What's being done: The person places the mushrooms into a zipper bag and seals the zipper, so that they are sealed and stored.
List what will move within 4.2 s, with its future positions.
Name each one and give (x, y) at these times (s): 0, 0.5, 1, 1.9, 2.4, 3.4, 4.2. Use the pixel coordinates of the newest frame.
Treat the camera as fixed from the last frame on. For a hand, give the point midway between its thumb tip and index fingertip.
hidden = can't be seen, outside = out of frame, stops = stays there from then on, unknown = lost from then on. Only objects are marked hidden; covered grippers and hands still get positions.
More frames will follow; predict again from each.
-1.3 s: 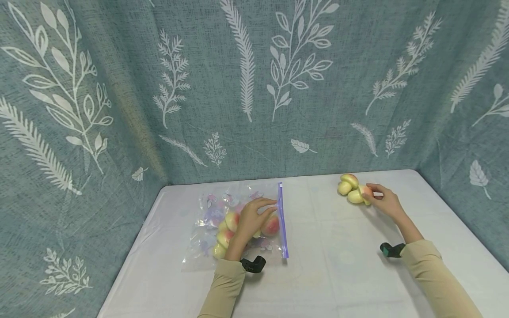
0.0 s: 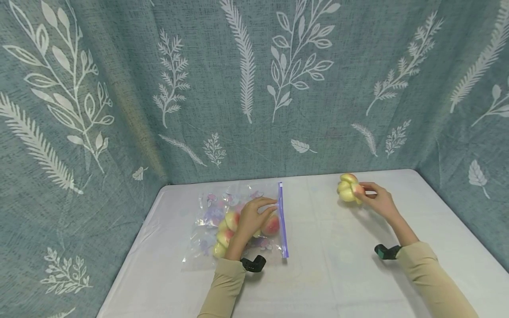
yellow mushroom with red-tipped cap: (352, 193) (345, 196) (339, 198) (328, 200) (322, 203) (306, 209) (296, 215)
right hand: (345, 186) (338, 188) (332, 190) (321, 192) (314, 194) (299, 201) (289, 207)

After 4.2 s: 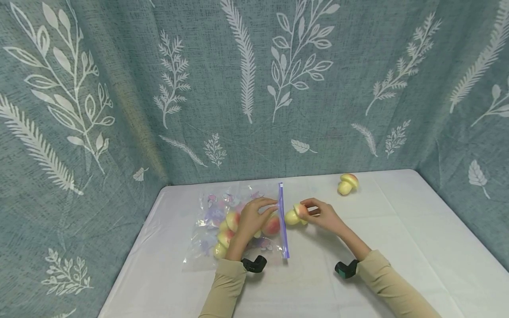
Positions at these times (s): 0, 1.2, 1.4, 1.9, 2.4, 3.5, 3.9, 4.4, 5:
yellow mushroom with red-tipped cap: (297, 216) (290, 219) (289, 219) (284, 222) (280, 226) (271, 236) stops
right hand: (289, 208) (285, 209) (284, 210) (283, 214) (280, 216) (276, 219) (276, 220) (277, 217) (276, 216)

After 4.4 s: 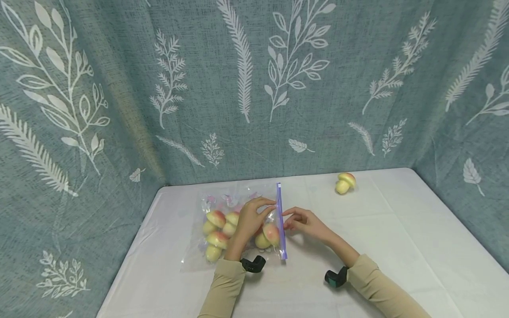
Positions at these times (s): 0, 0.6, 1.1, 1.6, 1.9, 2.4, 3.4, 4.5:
left hand: (265, 204) (266, 204) (267, 205) (270, 206) (270, 206) (270, 206) (273, 213) (271, 211)
right hand: (275, 217) (274, 215) (274, 215) (273, 216) (273, 216) (274, 215) (275, 215) (286, 209)

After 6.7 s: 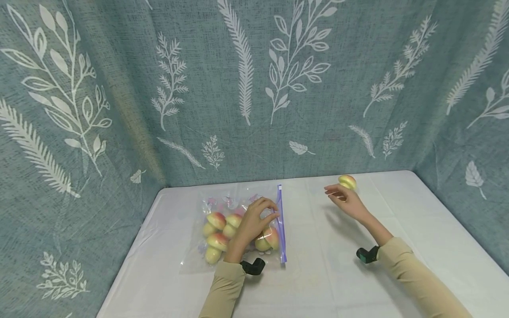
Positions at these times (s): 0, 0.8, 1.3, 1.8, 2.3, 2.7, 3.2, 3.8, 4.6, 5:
yellow mushroom with red-tipped cap: (347, 183) (347, 183) (347, 183) (347, 183) (345, 185) (345, 185) (345, 185) (343, 186) (335, 191) (331, 193)
right hand: (315, 191) (327, 184) (334, 181) (337, 180) (339, 178) (338, 177) (337, 178) (336, 178) (330, 182) (325, 184)

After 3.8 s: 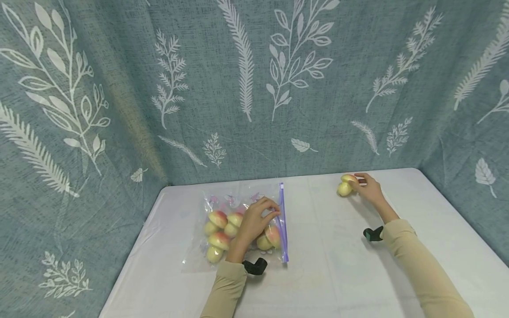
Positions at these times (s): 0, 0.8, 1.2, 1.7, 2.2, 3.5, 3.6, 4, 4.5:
yellow mushroom with red-tipped cap: (347, 185) (339, 191) (335, 192) (327, 196) (320, 198) (304, 210) (303, 211) (298, 213) (293, 215)
right hand: (340, 177) (333, 181) (328, 183) (321, 187) (314, 190) (299, 202) (297, 203) (292, 206) (287, 208)

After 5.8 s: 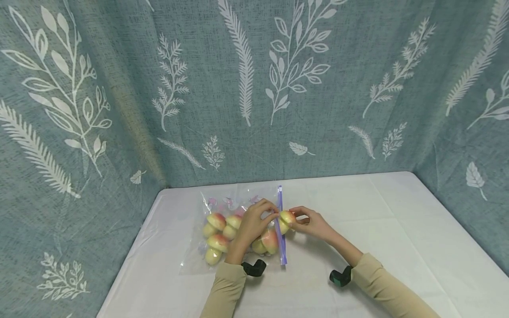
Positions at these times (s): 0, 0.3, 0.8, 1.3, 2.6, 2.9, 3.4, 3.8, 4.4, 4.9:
yellow mushroom with red-tipped cap: (285, 221) (283, 222) (281, 225) (280, 226) (270, 231) stops
left hand: (269, 212) (269, 212) (269, 213) (269, 212) (270, 212) (270, 212) (272, 214) (273, 212) (269, 205) (266, 199)
right hand: (278, 216) (278, 216) (278, 219) (276, 220) (271, 226) (270, 227) (270, 229) (273, 229) (276, 235) (276, 247)

